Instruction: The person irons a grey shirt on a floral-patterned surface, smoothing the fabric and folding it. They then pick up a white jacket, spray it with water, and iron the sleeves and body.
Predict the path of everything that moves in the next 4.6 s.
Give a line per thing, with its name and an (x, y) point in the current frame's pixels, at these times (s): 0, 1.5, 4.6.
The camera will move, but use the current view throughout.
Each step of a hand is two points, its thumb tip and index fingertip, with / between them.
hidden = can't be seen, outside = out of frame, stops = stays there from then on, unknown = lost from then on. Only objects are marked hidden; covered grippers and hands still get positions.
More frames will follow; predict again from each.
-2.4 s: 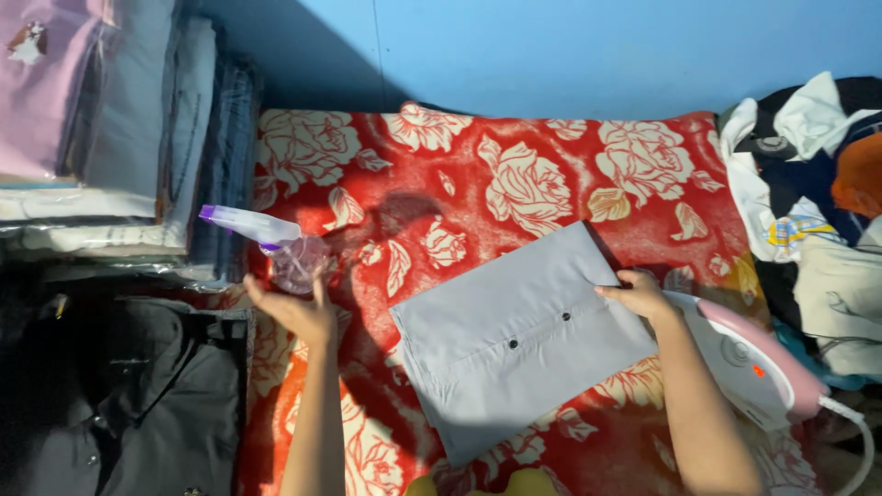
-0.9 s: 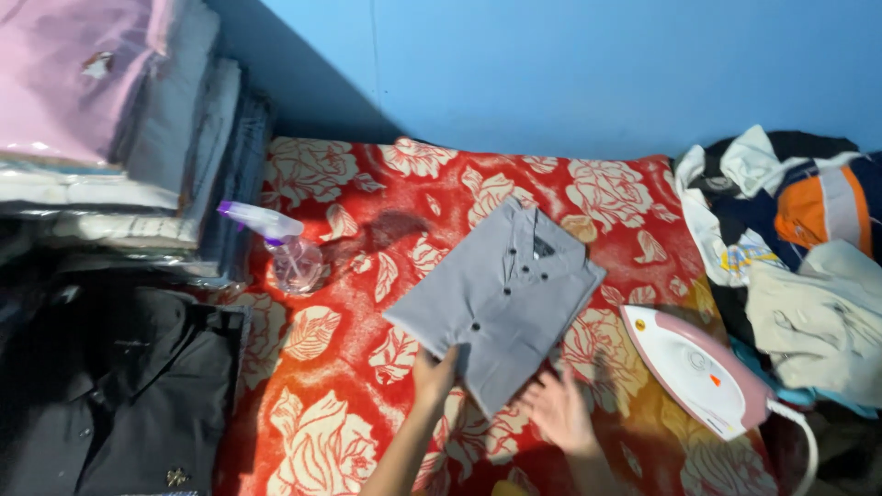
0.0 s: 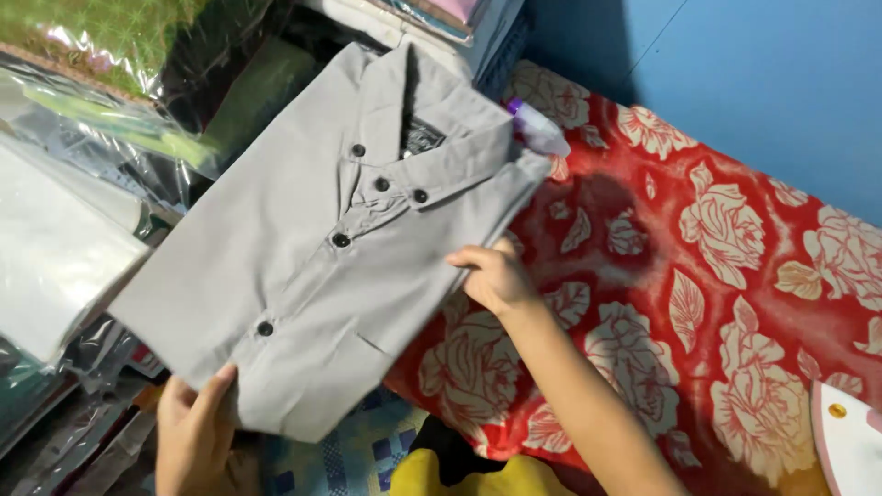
pink and white iron: (850, 448) outside outside
cream striped zip-neck jacket: outside outside (783, 409)
left hand: (225, 370)/(228, 367) (641, 394)/(653, 365) (701, 402)/(707, 397)
right hand: (456, 262)/(451, 234) outside outside

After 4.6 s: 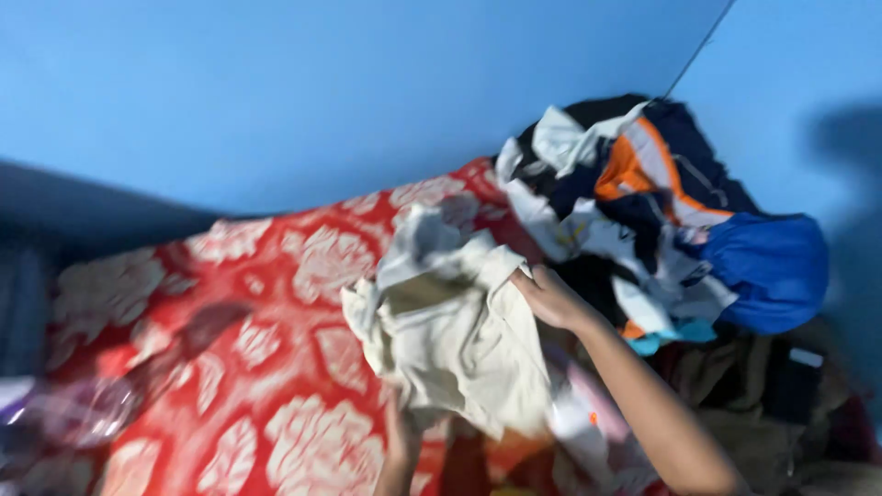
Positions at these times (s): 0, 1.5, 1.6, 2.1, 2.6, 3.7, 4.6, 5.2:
clear spray bottle with purple nozzle: (58, 408) (58, 408) (58, 408) (58, 408) (58, 408) (338, 458) outside outside
cream striped zip-neck jacket: (448, 331) outside outside (281, 387) (303, 377) (313, 369) stops
left hand: (396, 389)/(410, 372) outside outside (218, 434)/(169, 402) outside outside outside outside
right hand: (514, 278)/(528, 300) (512, 336)/(534, 312) (500, 285)/(525, 253) (468, 335)/(486, 305) (421, 461)/(441, 437) outside/(262, 421) outside outside

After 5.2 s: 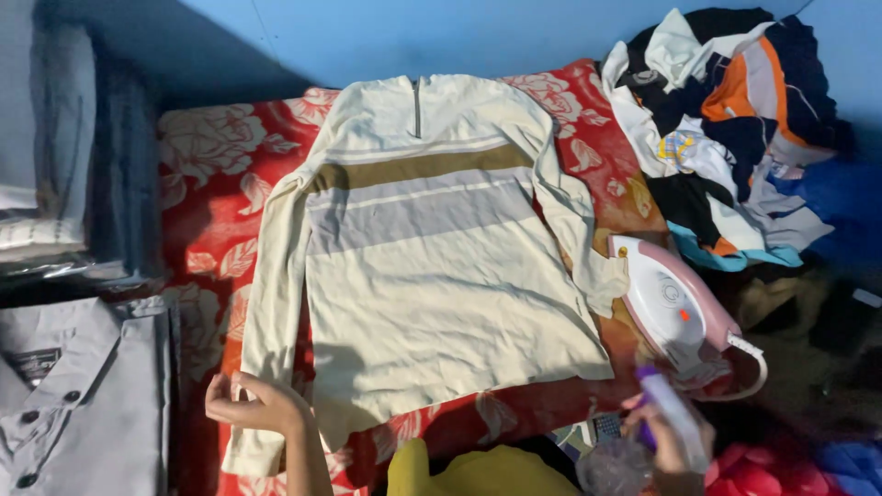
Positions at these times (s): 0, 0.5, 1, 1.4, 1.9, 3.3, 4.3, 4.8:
clear spray bottle with purple nozzle: (645, 438) (544, 271) (536, 166) (600, 70) outside (587, 406) (457, 347) (622, 419)
cream striped zip-neck jacket: (434, 248) (434, 248) (433, 242) (432, 218) outside (420, 232) (410, 235) (410, 235)
left hand: (237, 376)/(225, 379) (261, 257)/(248, 254) (331, 156)/(319, 150) (298, 98)/(283, 89) outside (350, 367)/(329, 361) (330, 364)/(318, 372) (332, 361)/(319, 364)
right hand: (645, 416)/(632, 404) (535, 260)/(526, 259) (524, 119)/(529, 132) (562, 24)/(572, 24) (855, 11)/(840, 20) (582, 381)/(579, 365) (433, 341)/(412, 319) (621, 405)/(616, 391)

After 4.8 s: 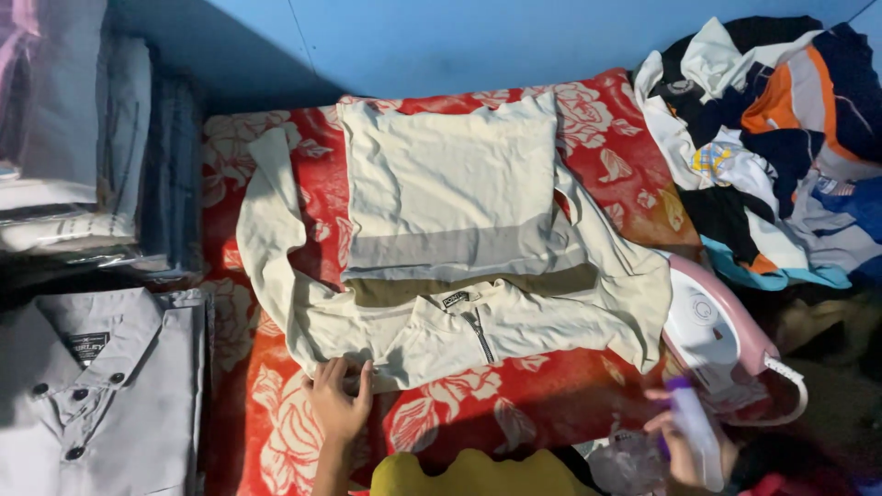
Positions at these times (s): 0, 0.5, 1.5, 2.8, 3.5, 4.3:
clear spray bottle with purple nozzle: (661, 444) (553, 393) (222, 383) stops
left hand: (369, 367)/(356, 369) (489, 414)/(448, 349) (278, 378)/(192, 432) (495, 377)/(491, 360) (495, 380)/(492, 359) (414, 368)/(392, 356)
right hand: (661, 428)/(655, 414) (545, 367)/(535, 367) (476, 338)/(470, 331) (481, 345)/(472, 327) (485, 346)/(491, 335) (589, 357)/(577, 320)

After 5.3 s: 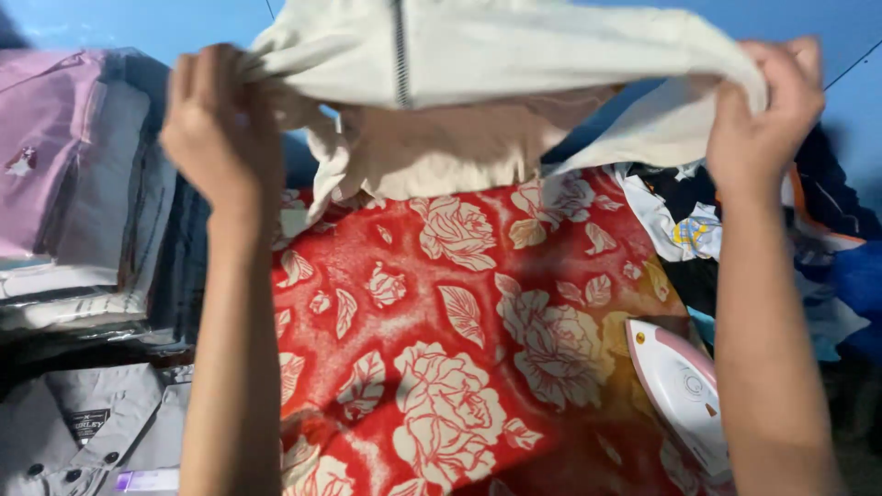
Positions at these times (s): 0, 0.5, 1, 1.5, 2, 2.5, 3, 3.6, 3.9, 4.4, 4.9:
pink and white iron: (681, 389) (681, 389) (681, 389) (681, 389) (681, 389) (681, 389) (681, 389) (681, 389) (680, 361) (581, 291) (545, 302)
cream striped zip-neck jacket: (455, 96) (348, 240) (349, 241) (335, 230) (299, 160) (314, 270) (321, 305) (318, 321) (318, 309) stops
left hand: (239, 77)/(240, 63) (372, 344)/(363, 321) (378, 330)/(372, 312) (248, 275)/(246, 270) (122, 165)/(123, 174) (328, 390)/(326, 375) (344, 439)/(347, 430) (361, 423)/(355, 421) (399, 332)/(389, 322) (370, 332)/(368, 310) (419, 370)/(385, 333)
right hand: (726, 92)/(721, 63) (477, 374)/(476, 354) (537, 245)/(555, 257) (517, 202)/(549, 210) (594, 87)/(598, 79) (577, 213)/(589, 226) (600, 245)/(617, 238) (654, 298)/(688, 320) (688, 324)/(706, 351) (555, 293)/(578, 282) (518, 307)/(548, 297)

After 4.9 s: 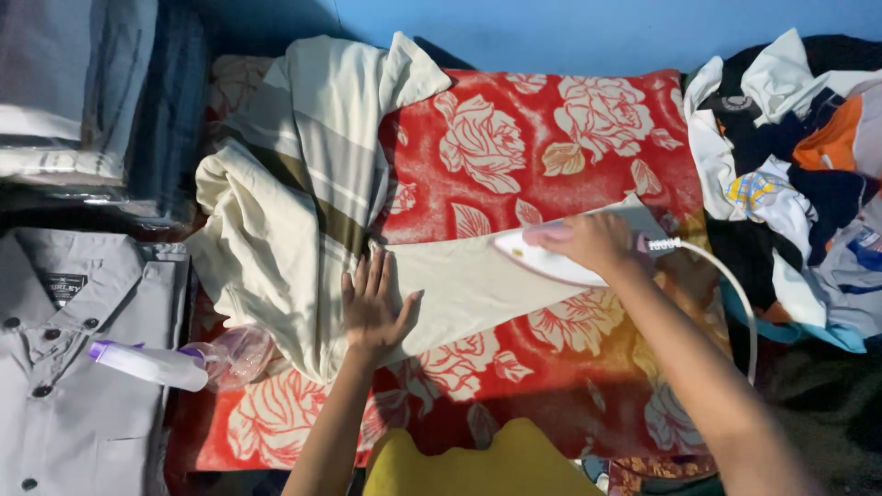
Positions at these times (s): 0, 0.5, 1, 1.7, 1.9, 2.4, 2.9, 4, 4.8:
pink and white iron: (568, 252) (467, 291) (405, 295) (497, 277) (502, 326) (451, 364) (424, 334) (377, 317) (385, 339)
left hand: (420, 300)/(389, 256) (359, 282)/(358, 258) (341, 288)/(338, 287) (339, 291)/(336, 290) (341, 292)/(336, 290) (341, 292)/(336, 289) (317, 377)/(286, 363) (316, 353)/(305, 360) (317, 356)/(303, 349)
right hand: (537, 252)/(572, 247) (447, 269)/(479, 256) (389, 268)/(429, 259) (494, 237)/(521, 227) (522, 268)/(552, 271) (469, 311)/(495, 309) (435, 278)/(464, 276) (377, 303)/(396, 278) (372, 358)/(370, 323)

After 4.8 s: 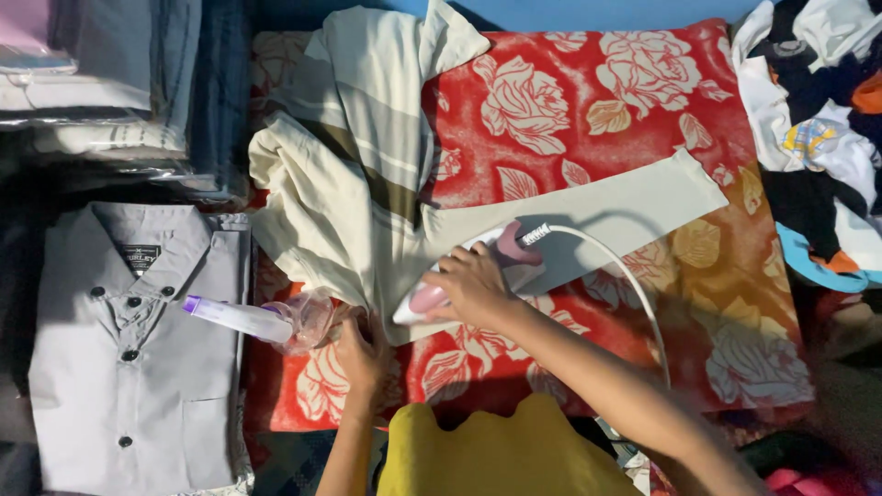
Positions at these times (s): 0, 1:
pink and white iron: (466, 278) (628, 240)
right hand: (432, 315)/(428, 281) (586, 234)/(603, 215)

